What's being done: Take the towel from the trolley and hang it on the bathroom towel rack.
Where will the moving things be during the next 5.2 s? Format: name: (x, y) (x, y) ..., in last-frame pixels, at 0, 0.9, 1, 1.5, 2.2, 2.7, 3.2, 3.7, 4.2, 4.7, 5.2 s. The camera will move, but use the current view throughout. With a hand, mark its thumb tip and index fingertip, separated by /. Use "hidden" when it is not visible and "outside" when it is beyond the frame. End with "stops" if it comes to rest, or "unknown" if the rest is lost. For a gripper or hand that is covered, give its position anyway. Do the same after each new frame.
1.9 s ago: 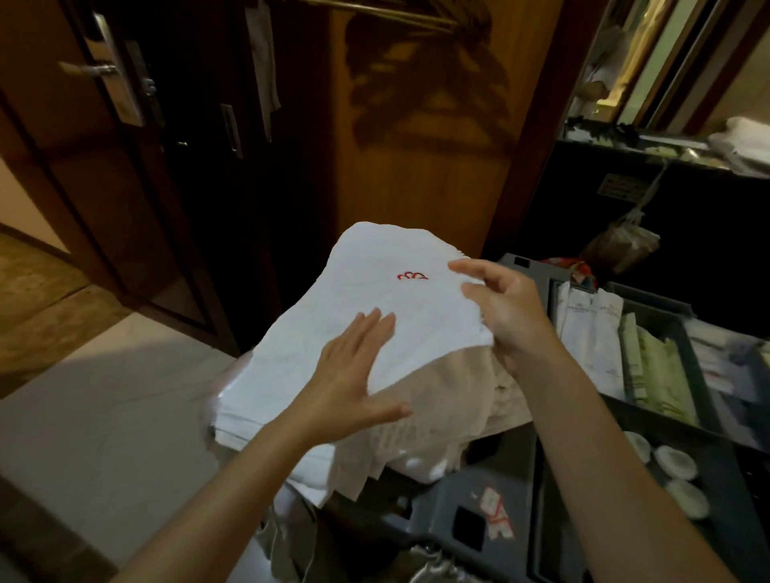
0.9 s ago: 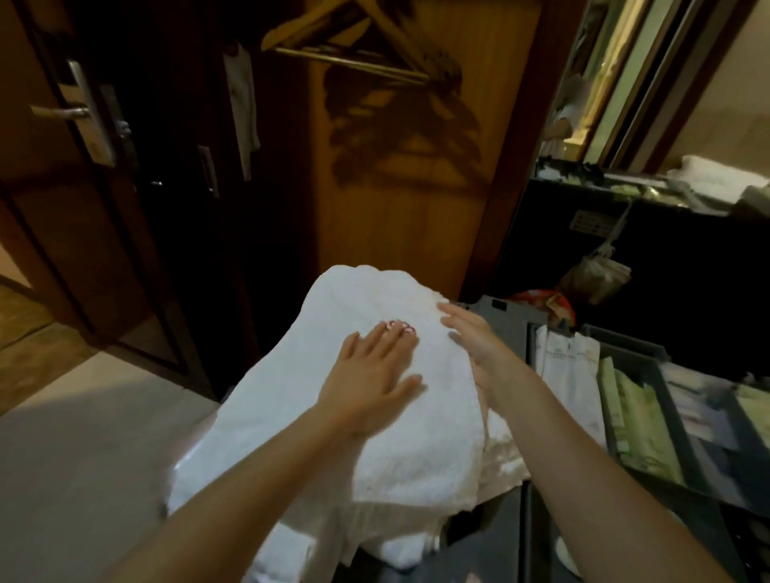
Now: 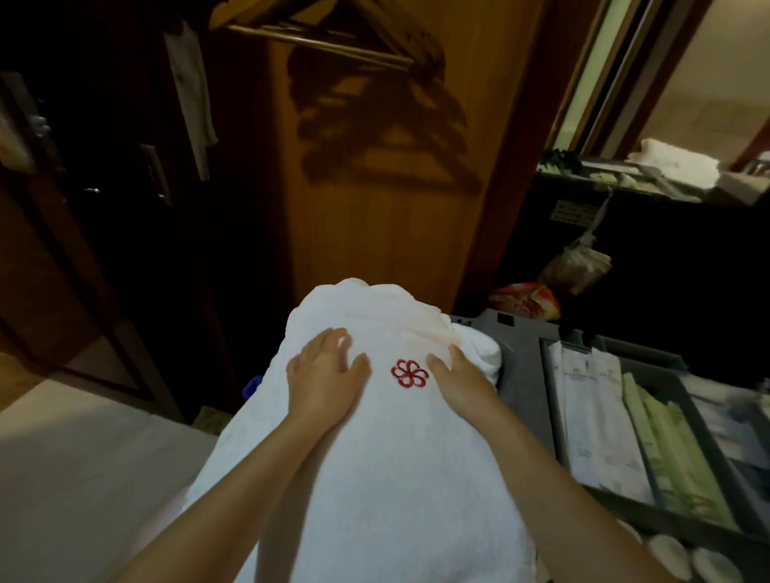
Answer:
white towel with red flower logo: (391, 439) (381, 393) (384, 384) (382, 366) hidden hidden hidden hidden hidden hidden hidden
left hand: (360, 347)/(345, 324) (319, 271)/(316, 281) (316, 252)/(316, 263) (234, 114)/(257, 156) unknown
right hand: (429, 352)/(447, 341) (436, 277)/(449, 287) (435, 251)/(457, 264) (446, 149)/(414, 180) unknown

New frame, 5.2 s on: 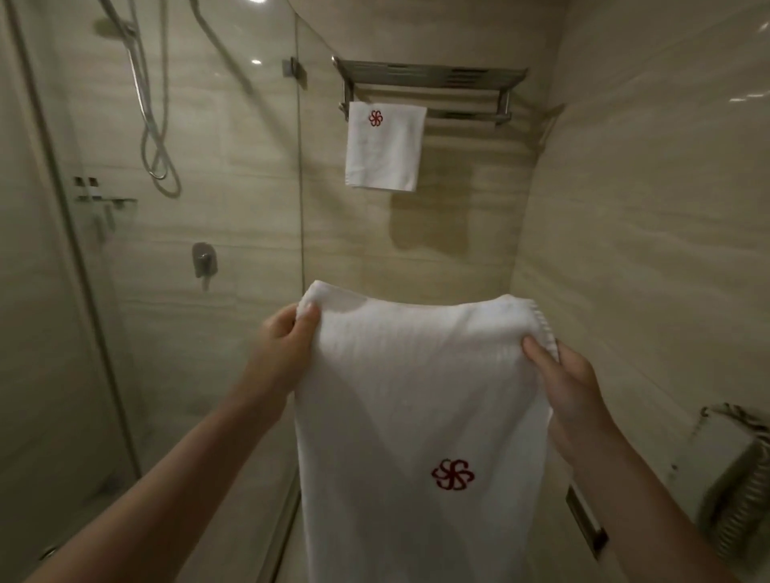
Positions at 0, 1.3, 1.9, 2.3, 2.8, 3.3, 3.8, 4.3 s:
white towel with red flower logo: (421, 439) (440, 215) (457, 156) (462, 154) (464, 160) (473, 155) (467, 159) (463, 158)
left hand: (313, 298)/(333, 311) (405, 156)/(409, 161) (440, 97)/(436, 88) (458, 106)/(448, 90) (460, 102)/(444, 101) (459, 108)/(451, 100) (449, 124)/(431, 108) (440, 111)/(438, 101)
right hand: (521, 336)/(510, 334) (486, 175)/(486, 181) (495, 105)/(497, 102) (478, 104)/(488, 92) (472, 105)/(484, 94) (475, 111)/(475, 121) (477, 107)/(479, 109) (496, 118)/(505, 97)

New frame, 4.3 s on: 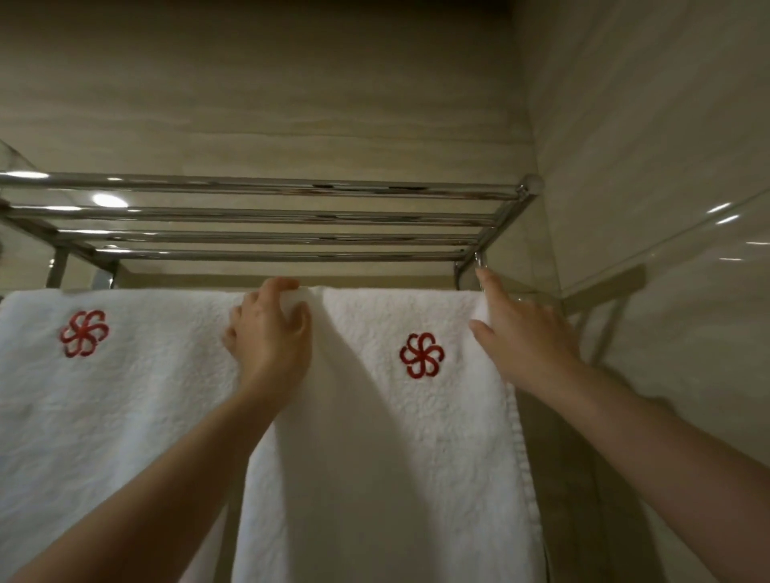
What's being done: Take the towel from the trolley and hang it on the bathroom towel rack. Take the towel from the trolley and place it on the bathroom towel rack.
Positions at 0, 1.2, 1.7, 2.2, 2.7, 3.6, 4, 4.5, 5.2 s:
white towel with red flower logo: (391, 433) (299, 478) (299, 478) (299, 478) hidden hidden hidden hidden hidden
left hand: (297, 299)/(291, 274) (344, 494)/(343, 489) unknown
right hand: (468, 307)/(478, 255) (414, 411)/(472, 478) unknown

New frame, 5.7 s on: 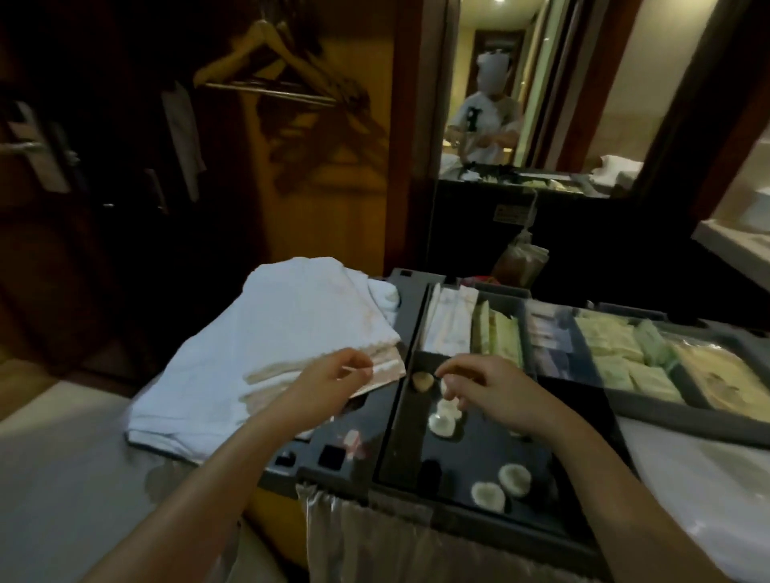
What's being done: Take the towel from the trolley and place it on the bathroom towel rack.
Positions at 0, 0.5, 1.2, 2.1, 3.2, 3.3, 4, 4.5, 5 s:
white waffle-textured towel: (315, 315) (315, 315) (309, 333) (284, 284) (283, 280) (284, 281) (275, 225) (271, 231) (205, 373)
left hand: (369, 368)/(375, 368) (271, 338)/(254, 324) (267, 271)/(268, 287) (221, 247)/(241, 257) (237, 268)/(257, 269) (225, 269)/(238, 273) (193, 202)/(221, 207) (189, 194)/(199, 190) (57, 402)/(77, 394)
right hand: (440, 374)/(432, 379) (329, 323)/(322, 310) (322, 294)/(333, 284) (334, 260)/(336, 245) (311, 257)/(302, 264) (314, 262)/(306, 265) (322, 210)/(315, 209) (344, 215)/(333, 214) (290, 294)/(273, 299)

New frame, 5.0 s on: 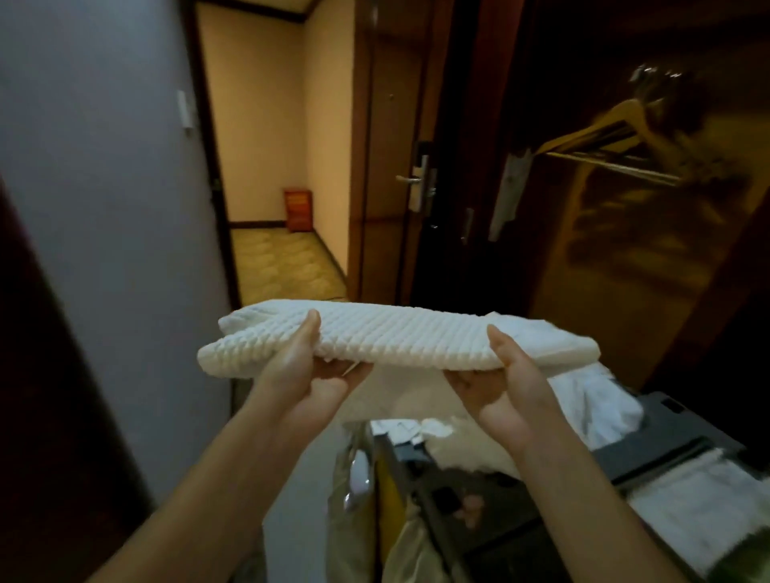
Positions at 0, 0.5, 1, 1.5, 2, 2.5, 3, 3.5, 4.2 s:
white waffle-textured towel: (397, 345) (181, 457) outside outside hidden outside outside outside outside
left hand: (327, 307)/(338, 312) (53, 429)/(79, 406) outside outside unknown
right hand: (484, 328)/(471, 325) (281, 404)/(306, 389) (29, 572)/(103, 521) outside outside outside outside outside outside

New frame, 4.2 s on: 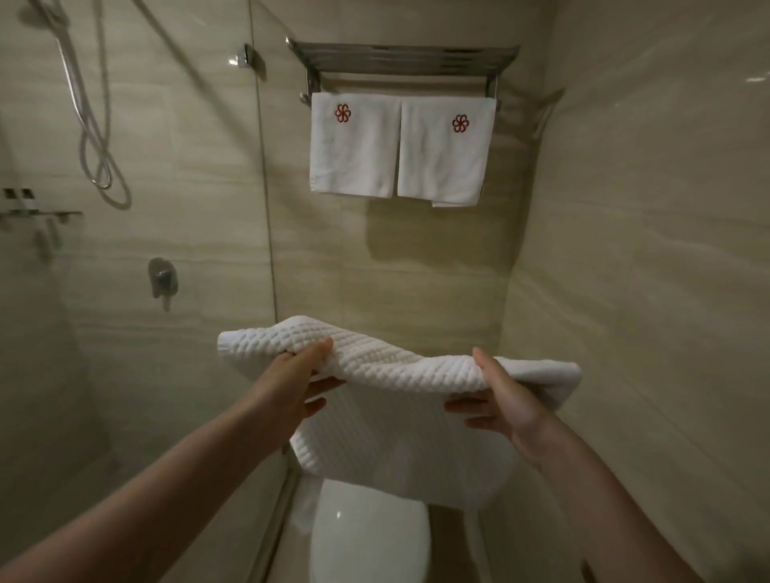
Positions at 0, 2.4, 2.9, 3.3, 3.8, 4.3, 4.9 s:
white waffle-textured towel: (397, 391) (424, 13) (415, 30) (409, 42) (408, 52) (406, 45) (408, 44)
right hand: (471, 350)/(446, 372) outside unknown

